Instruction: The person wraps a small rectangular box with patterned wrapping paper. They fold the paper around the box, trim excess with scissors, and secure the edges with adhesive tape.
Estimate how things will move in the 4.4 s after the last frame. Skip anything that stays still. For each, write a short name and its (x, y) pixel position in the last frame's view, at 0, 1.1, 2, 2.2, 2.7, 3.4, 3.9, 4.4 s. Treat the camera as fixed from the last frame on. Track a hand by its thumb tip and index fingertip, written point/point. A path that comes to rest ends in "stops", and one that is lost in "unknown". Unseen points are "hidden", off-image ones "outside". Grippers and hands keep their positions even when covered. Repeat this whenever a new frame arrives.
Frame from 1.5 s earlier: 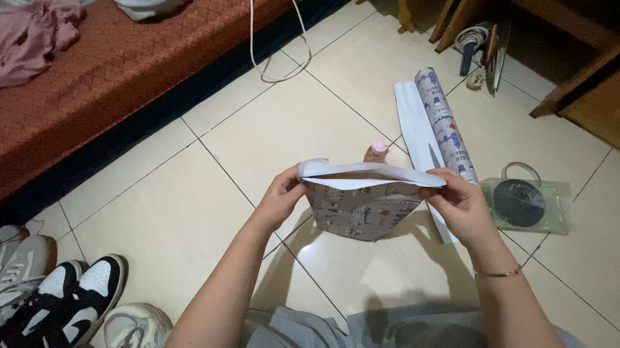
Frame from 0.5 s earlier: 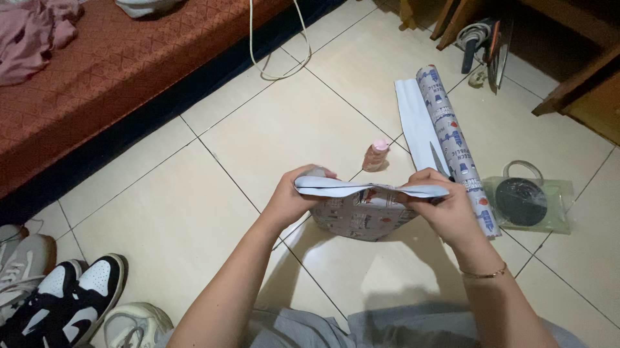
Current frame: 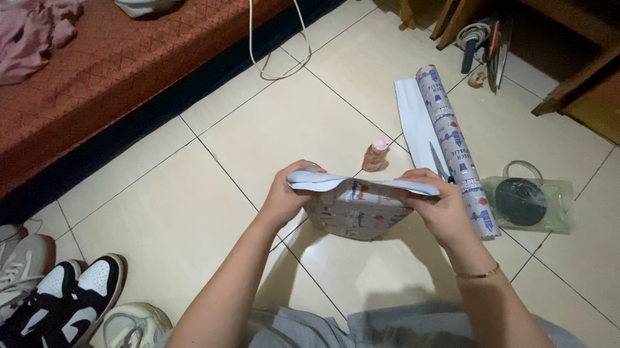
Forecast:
box in patterned wrapping paper: (361, 207) (354, 200) (344, 195) stops
black-handled scissors: (442, 168) (440, 172) (473, 196) (467, 200) (446, 196) (447, 194) (447, 192) (442, 194)
left hand: (321, 193)/(323, 176) (304, 175)/(309, 164) (296, 158)/(304, 157) stops
right hand: (402, 197)/(397, 191) (439, 191)/(449, 189) (494, 226)/(489, 206) (488, 239)/(491, 205) (475, 221)/(477, 193) (475, 215)/(478, 198) (476, 209)/(478, 192) (476, 220)/(480, 200)

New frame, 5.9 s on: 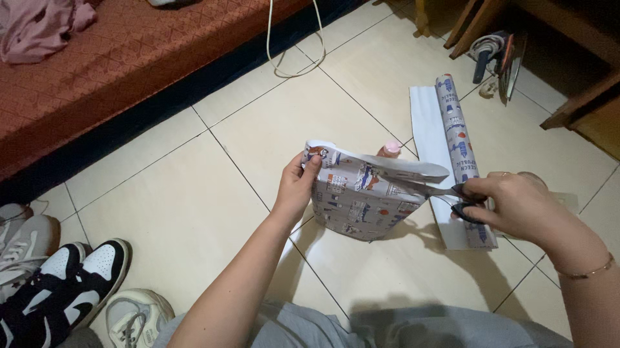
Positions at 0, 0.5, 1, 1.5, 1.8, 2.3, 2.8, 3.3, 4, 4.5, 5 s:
box in patterned wrapping paper: (366, 196) (366, 197) (364, 198) (363, 198) (363, 198) (364, 200) (366, 203) (365, 201) (363, 206) stops
black-handled scissors: (436, 192) (435, 194) (410, 187) (407, 190) (407, 188) (408, 188) (407, 188) (411, 184) (401, 184) (390, 185) (385, 184)
left hand: (318, 157)/(327, 158) (318, 157)/(327, 155) (318, 156)/(328, 156) (319, 156)/(328, 156) (320, 156)/(329, 156) (320, 157)/(329, 156) (326, 167)/(332, 161) (323, 163)/(330, 156) (340, 183)/(337, 169) (337, 169)/(340, 168) (336, 166)/(339, 167)
right hand: (463, 216)/(471, 202) (457, 224)/(473, 207) (430, 213)/(438, 188) (430, 212)/(440, 195) (432, 210)/(446, 198) (432, 209)/(440, 195) (431, 217)/(448, 194) (438, 216)/(449, 190) (433, 218)/(447, 195) (409, 218)/(426, 191) (401, 220)/(420, 190)

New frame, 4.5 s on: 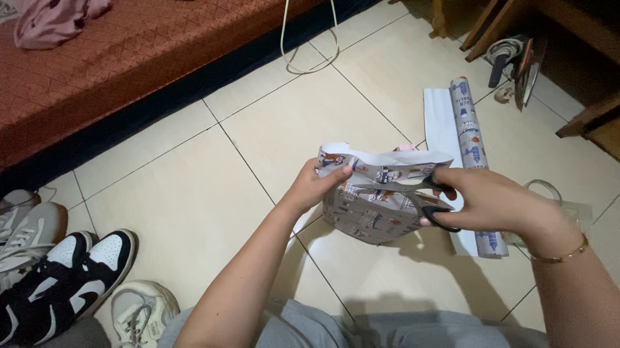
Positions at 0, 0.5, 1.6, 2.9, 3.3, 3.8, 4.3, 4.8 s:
black-handled scissors: (404, 189) (398, 187) (388, 186) (382, 188) (363, 179) (359, 178) (361, 179) (383, 181)
strip of wrapping paper: (389, 164) (392, 161) (393, 163) (387, 161) (375, 160) (388, 156) (375, 154) (358, 158)
left hand: (350, 169)/(352, 169) (349, 167)/(350, 168) (347, 181)/(350, 171) (349, 177)/(352, 167) (350, 182)/(355, 171) (350, 182)/(356, 174) (351, 180)/(356, 173) (358, 185)/(360, 174)
right hand: (423, 223)/(440, 195) (415, 224)/(434, 195) (417, 215)/(427, 197) (399, 224)/(421, 196) (381, 215)/(404, 190) (383, 208)/(403, 189) (392, 201)/(401, 190) (405, 201)/(410, 189)

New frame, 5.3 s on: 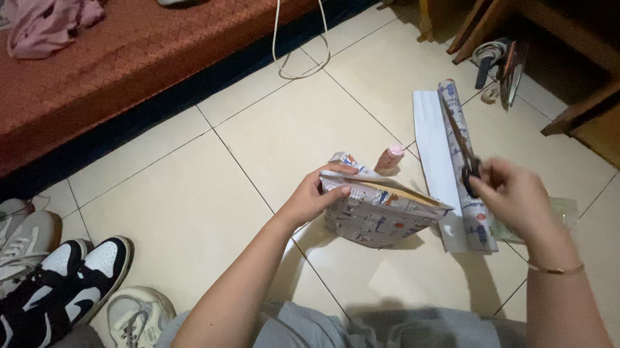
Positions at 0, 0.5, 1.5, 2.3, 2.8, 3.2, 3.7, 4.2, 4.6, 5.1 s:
black-handled scissors: (466, 157) (431, 225) (455, 229) stops
left hand: (350, 191)/(354, 174) (346, 203)/(336, 175) (337, 210)/(332, 169) (335, 202)/(336, 193) (337, 205)/(336, 198) (341, 206)/(336, 202) (325, 204)/(327, 200) (323, 181)/(316, 168) (320, 182)/(311, 165) (342, 201)/(314, 170)
right hand: (472, 189)/(477, 189) (435, 213)/(436, 208) (427, 210)/(426, 189) (421, 215)/(419, 203) (424, 215)/(420, 203) (426, 217)/(420, 203) (414, 220)/(426, 197) (420, 210)/(422, 193) stops

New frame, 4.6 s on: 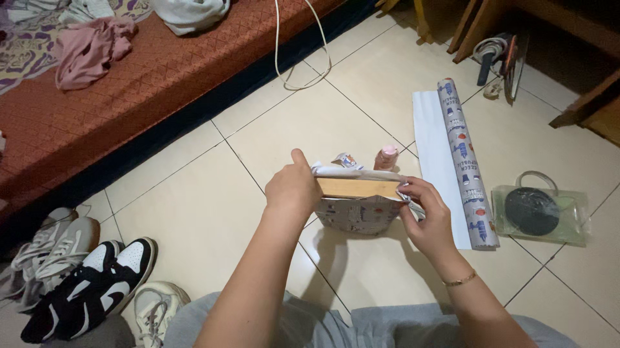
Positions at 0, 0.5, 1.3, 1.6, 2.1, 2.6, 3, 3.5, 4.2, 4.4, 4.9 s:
left hand: (306, 181)/(298, 166) (323, 197)/(297, 169) (331, 195)/(331, 189) (332, 192)/(326, 190) (344, 212)/(328, 193) (336, 208)/(330, 194) (328, 205)/(321, 191) (325, 200)/(321, 193) (328, 191)/(319, 197) (328, 191)/(317, 181) (326, 178)/(323, 176)
right hand: (403, 204)/(402, 187) (402, 201)/(404, 187) (408, 202)/(403, 196) (405, 199)/(405, 192) (414, 207)/(406, 197) (410, 204)/(410, 199) (410, 210)/(414, 195) (413, 205)/(407, 200) (411, 199)/(412, 201) (411, 196)/(422, 189) (411, 198)/(413, 184)

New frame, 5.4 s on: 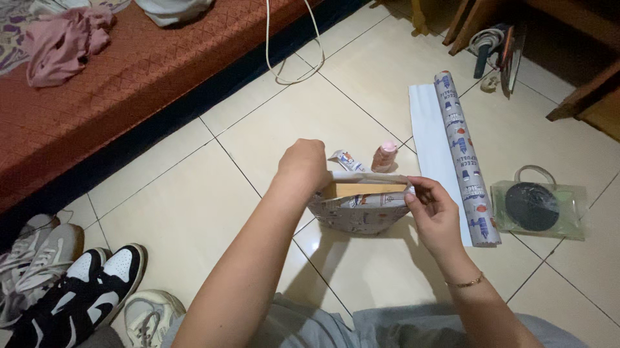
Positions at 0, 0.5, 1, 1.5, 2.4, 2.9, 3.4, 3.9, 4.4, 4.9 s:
left hand: (319, 173)/(315, 166) (322, 184)/(317, 162) (309, 171)/(320, 161) (315, 165)/(322, 166) (319, 208)/(323, 193) (316, 183)/(315, 159) (323, 188)/(331, 185) (320, 187)/(334, 185) (314, 199)/(332, 198) (316, 201)/(334, 200)
right hand: (408, 197)/(409, 180) (403, 203)/(408, 189) (409, 212)/(403, 203) (409, 209)/(405, 200) (409, 208)/(411, 195) (410, 208)/(412, 194) (417, 194)/(418, 182) (412, 190)/(401, 184) (414, 196)/(402, 196) (412, 219)/(401, 200)

